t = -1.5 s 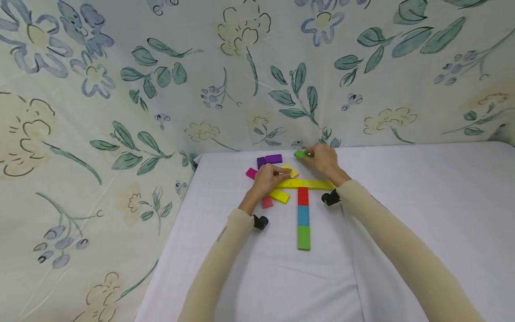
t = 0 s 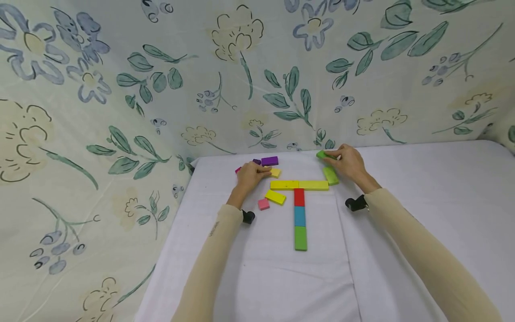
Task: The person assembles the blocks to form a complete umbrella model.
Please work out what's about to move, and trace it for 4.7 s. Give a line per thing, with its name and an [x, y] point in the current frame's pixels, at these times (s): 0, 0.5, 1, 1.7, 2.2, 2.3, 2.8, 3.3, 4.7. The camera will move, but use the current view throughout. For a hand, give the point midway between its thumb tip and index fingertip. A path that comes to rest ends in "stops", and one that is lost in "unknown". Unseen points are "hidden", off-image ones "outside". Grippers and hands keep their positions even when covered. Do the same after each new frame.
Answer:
pale orange-yellow block: [274, 173] [254, 175] [252, 175] [267, 170] [277, 166] [280, 166] [281, 165] [281, 165] [288, 161]
left hand: [274, 171] [254, 173] [252, 174] [267, 170] [279, 167] [280, 166] [282, 165] [282, 165] [289, 162]

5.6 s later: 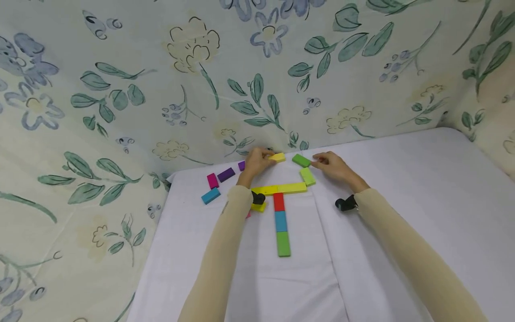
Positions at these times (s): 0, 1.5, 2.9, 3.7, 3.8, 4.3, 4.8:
bright purple block: [243, 165] [243, 165] [246, 164] [249, 164] [251, 164] [259, 162] [265, 159]
left hand: [279, 158] [283, 157] [249, 162] [252, 164] [253, 164] [261, 162] [267, 160]

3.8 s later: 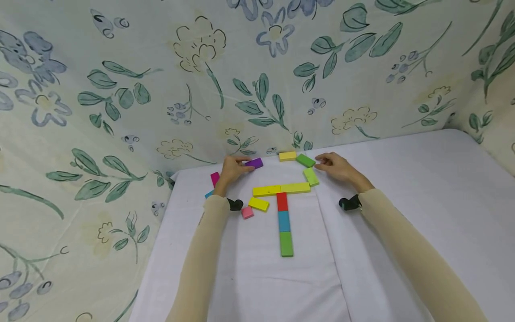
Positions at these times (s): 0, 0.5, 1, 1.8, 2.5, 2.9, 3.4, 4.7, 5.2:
bright purple block: [255, 164] [263, 161] [269, 159] stops
left hand: [257, 163] [265, 162] [271, 160] [273, 160] [273, 158] [271, 157] [243, 161] [235, 173] [241, 170]

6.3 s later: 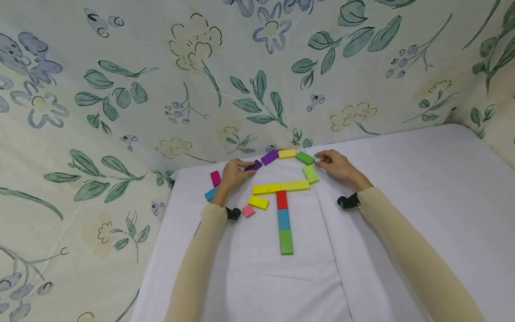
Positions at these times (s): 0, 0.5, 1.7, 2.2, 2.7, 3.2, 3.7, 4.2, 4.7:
left hand: [259, 167] [259, 167] [257, 165] [223, 167] [219, 175] [223, 173] [225, 174] stops

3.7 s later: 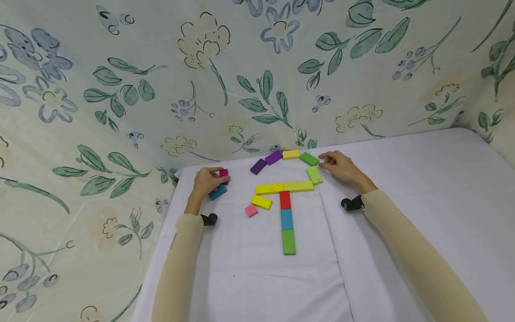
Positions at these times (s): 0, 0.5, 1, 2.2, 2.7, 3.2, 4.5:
magenta block: [224, 175] [226, 176] [227, 177] [245, 179] [245, 180] [249, 180] [251, 180]
left hand: [229, 173] [230, 174] [232, 174] [251, 176] stops

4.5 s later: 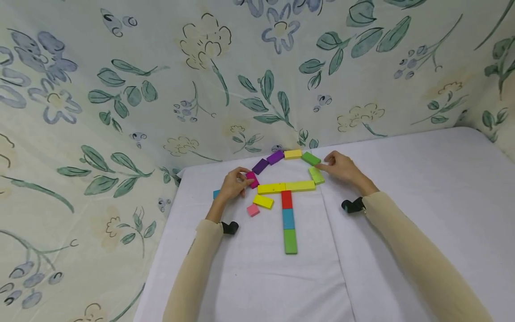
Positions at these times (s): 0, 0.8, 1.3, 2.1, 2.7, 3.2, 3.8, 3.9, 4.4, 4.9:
left hand: [255, 176] [255, 176] [256, 175] [261, 169] [262, 166] [262, 166] [266, 165] [266, 164] [266, 162] [270, 156]
right hand: [325, 164] [326, 175] [329, 175] [323, 162] [320, 159] [321, 160] [321, 161] [321, 161] [324, 162] [294, 195]

